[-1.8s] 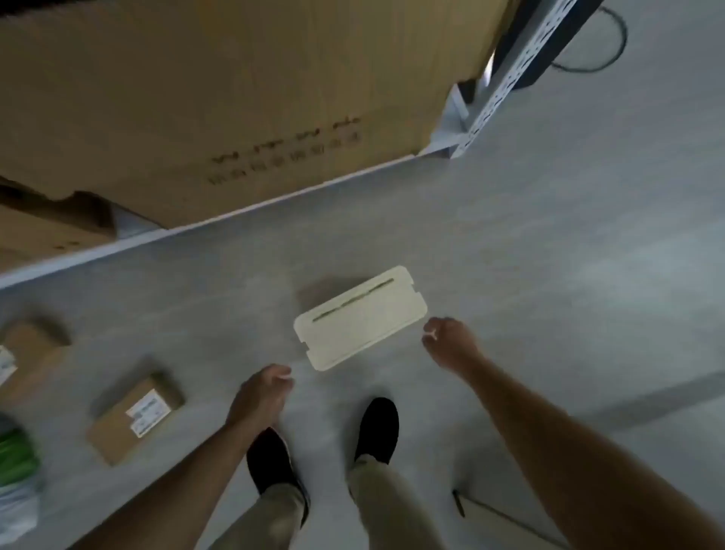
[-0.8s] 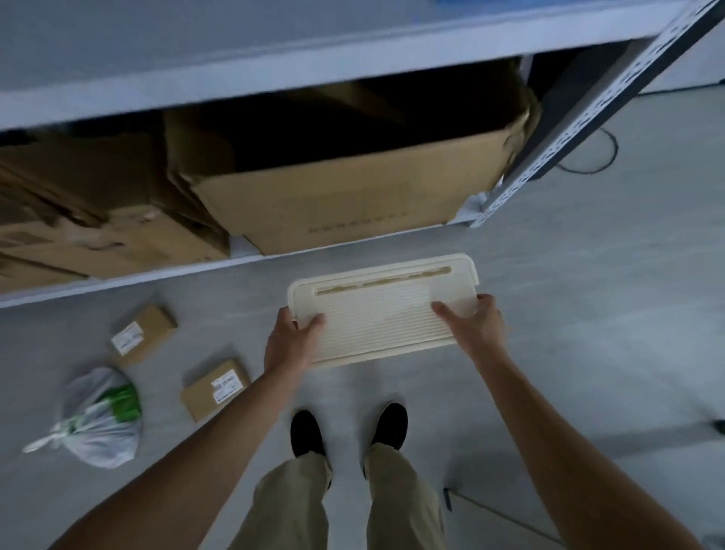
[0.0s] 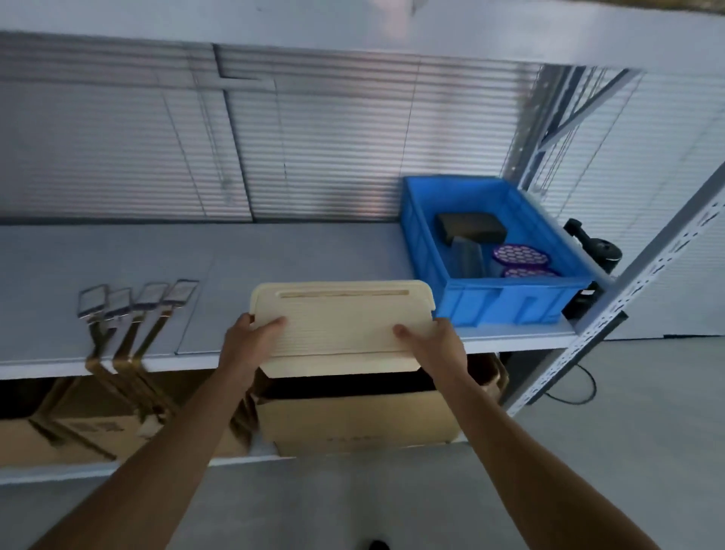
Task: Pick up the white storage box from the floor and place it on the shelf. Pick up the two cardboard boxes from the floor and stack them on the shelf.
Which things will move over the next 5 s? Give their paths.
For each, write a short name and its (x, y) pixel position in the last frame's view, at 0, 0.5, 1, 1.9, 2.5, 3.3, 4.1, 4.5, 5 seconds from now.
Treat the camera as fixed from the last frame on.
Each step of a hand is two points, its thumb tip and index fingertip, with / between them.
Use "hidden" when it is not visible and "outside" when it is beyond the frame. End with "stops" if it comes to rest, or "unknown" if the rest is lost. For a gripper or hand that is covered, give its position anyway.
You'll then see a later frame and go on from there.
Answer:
white lidded storage box: (342, 325) (344, 300) (351, 276) (354, 229) stops
small labelled cardboard box: (133, 535) (133, 535) (133, 535) (133, 535) (133, 535) (133, 535) outside outside outside
left hand: (285, 315)/(266, 316) (300, 287)/(275, 281) (296, 262)/(289, 268) (292, 243)/(284, 248) outside outside outside outside outside
right hand: (393, 323)/(422, 327) (378, 281)/(401, 289) (388, 262)/(393, 269) (375, 239)/(376, 246) (182, 526)/(186, 528) outside outside/(123, 528) outside outside

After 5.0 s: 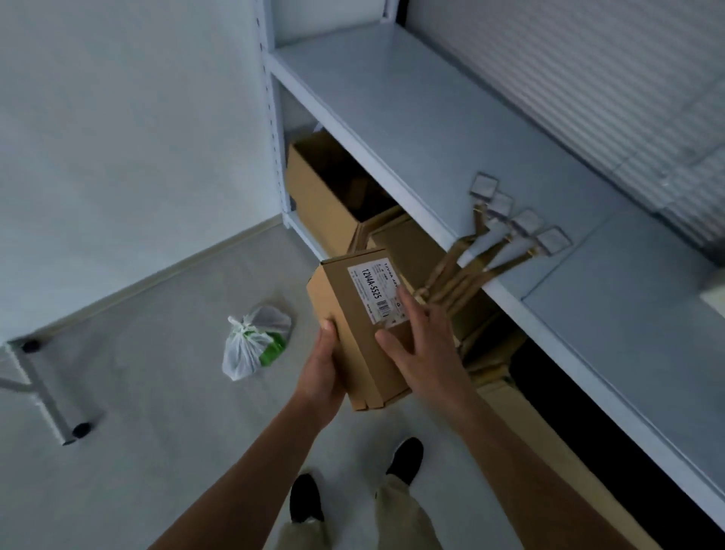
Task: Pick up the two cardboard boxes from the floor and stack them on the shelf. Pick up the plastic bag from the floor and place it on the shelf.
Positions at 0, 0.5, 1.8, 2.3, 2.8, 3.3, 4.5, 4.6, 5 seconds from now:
small labelled cardboard box: (338, 346) (605, 385) outside outside stops
small labelled cardboard box: (368, 323) (672, 375) outside outside outside stops
white and green plastic bag: (256, 342) (256, 342) (256, 342) (256, 342) (256, 342) (256, 342) (279, 332) (289, 332) (398, 343)
left hand: (332, 320)/(357, 316) (637, 354)/(633, 353) outside outside/(719, 329) (413, 377)/(413, 378) (206, 380)/(207, 384) (237, 327)/(234, 321) (241, 319)/(234, 311) (347, 268)/(333, 260)
right hand: (378, 328)/(402, 281) outside/(684, 411) outside outside (518, 370)/(512, 368) (272, 346)/(273, 345) (263, 307)/(269, 302) (277, 299)/(283, 295) (411, 287)/(419, 301)

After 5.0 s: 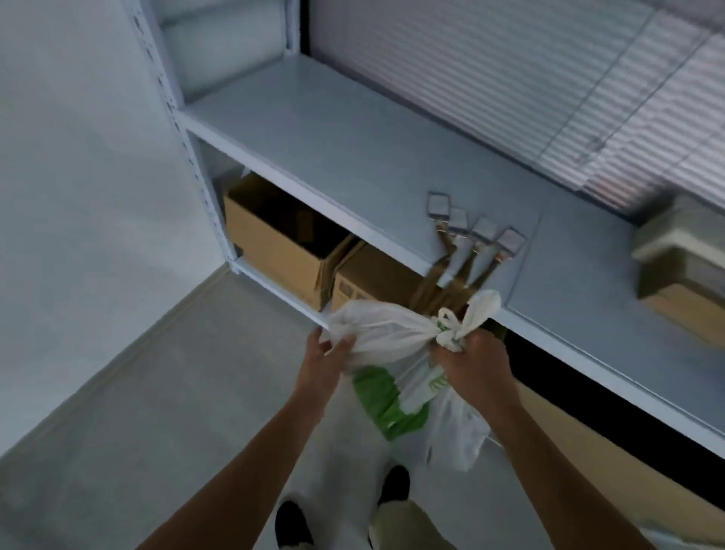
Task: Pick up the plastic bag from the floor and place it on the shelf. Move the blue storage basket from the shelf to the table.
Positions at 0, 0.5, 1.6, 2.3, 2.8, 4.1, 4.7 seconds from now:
white and green plastic bag: (408, 380) (600, 356) (594, 250) (601, 229) (673, 223) outside outside
left hand: (353, 336)/(331, 326) (580, 338)/(574, 350) (573, 294)/(570, 248) (570, 254)/(573, 226) (629, 245)/(644, 243) outside outside
right hand: (429, 345)/(442, 357) (678, 297)/(675, 301) (588, 292)/(608, 239) (586, 271)/(607, 222) (687, 280)/(687, 267) outside outside

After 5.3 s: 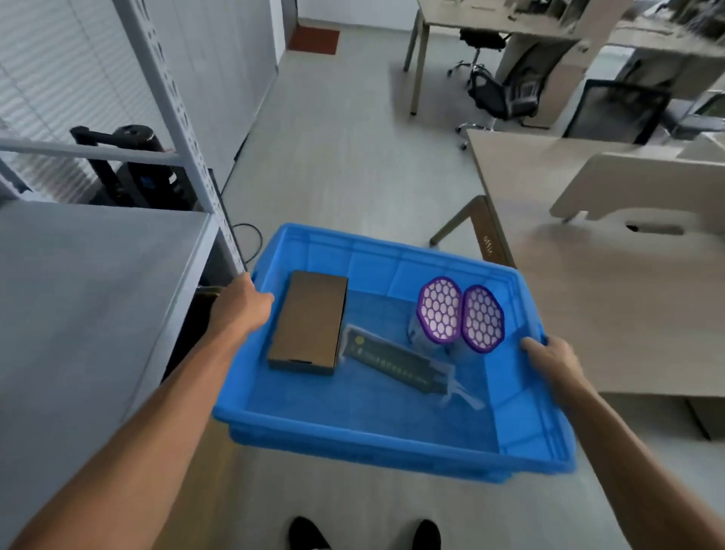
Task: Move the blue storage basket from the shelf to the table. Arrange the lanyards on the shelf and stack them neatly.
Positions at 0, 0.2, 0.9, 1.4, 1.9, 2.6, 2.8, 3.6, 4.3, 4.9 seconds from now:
blue storage basket: (393, 352) (513, 374) outside outside outside outside outside outside (579, 275) (579, 275)
left hand: (267, 295)/(255, 289) (371, 298)/(356, 289) (686, 318)/(672, 310) outside outside outside outside outside outside outside
right hand: (520, 342)/(518, 352) (651, 392)/(639, 395) outside outside outside outside outside outside outside outside

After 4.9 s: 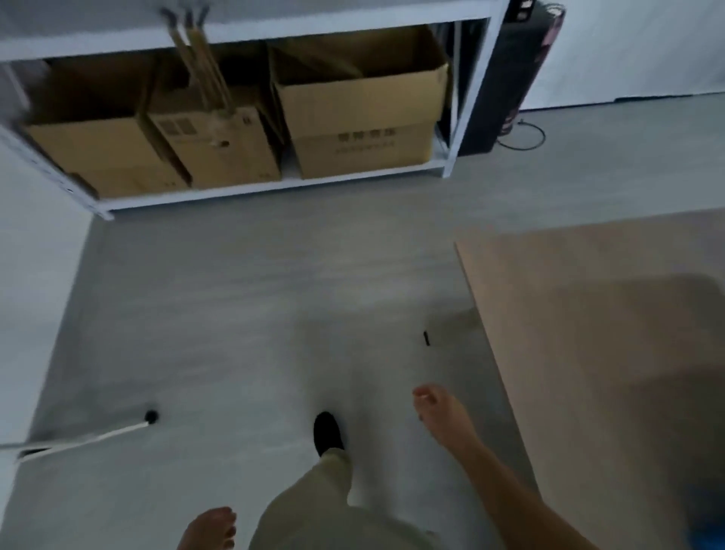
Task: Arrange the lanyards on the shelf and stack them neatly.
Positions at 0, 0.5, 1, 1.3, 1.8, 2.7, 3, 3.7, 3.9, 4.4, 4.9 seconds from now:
bunch of brown lanyards with badges: (198, 57) (198, 57) (198, 57) (198, 57) (198, 57) (204, 35) (199, 24) (217, 4) outside outside (210, 15)
left hand: (226, 517)/(227, 526) (249, 269)/(252, 269) (205, 203)/(209, 207) (175, 171)/(180, 171) (182, 27)/(185, 35) (163, 3)/(166, 8) outside/(177, 1) outside outside outside outside
right hand: (419, 400)/(413, 398) (406, 331)/(406, 335) (332, 155)/(335, 157) (262, 80)/(260, 83) (219, 60)/(219, 62) (180, 7)/(185, 14) outside outside outside outside outside

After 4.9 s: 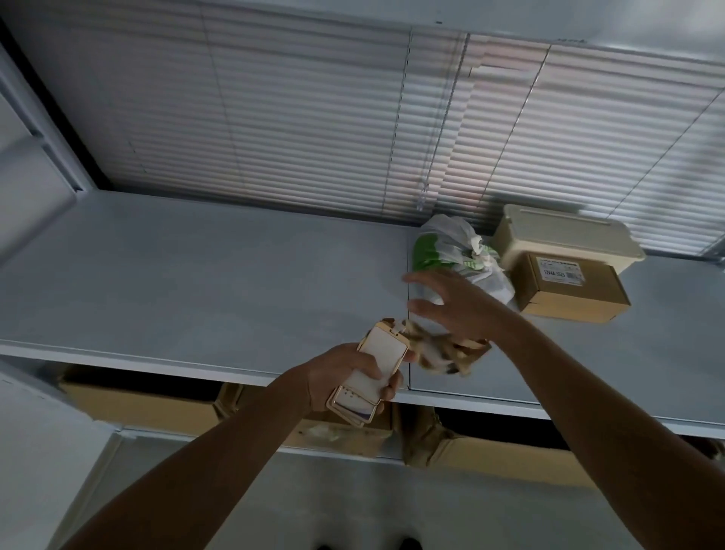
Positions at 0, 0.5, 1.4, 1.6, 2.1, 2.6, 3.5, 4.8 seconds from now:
bunch of brown lanyards with badges: (379, 363) (361, 384) (376, 366) (383, 369) (374, 335) (361, 333) (366, 334) (385, 257)
left hand: (387, 377)/(413, 363) (376, 374)/(394, 373) (385, 368)/(397, 365) (390, 373)/(406, 375) (361, 336)/(354, 311) (342, 331)/(339, 301) (363, 321)/(374, 317) (367, 239)/(374, 241)
right hand: (408, 306)/(403, 283) (368, 331)/(354, 330) (382, 378)/(390, 297) (390, 369)/(379, 319) (387, 355)/(376, 285) (386, 328)/(380, 307) (377, 312)/(360, 295) (402, 311)/(396, 300)

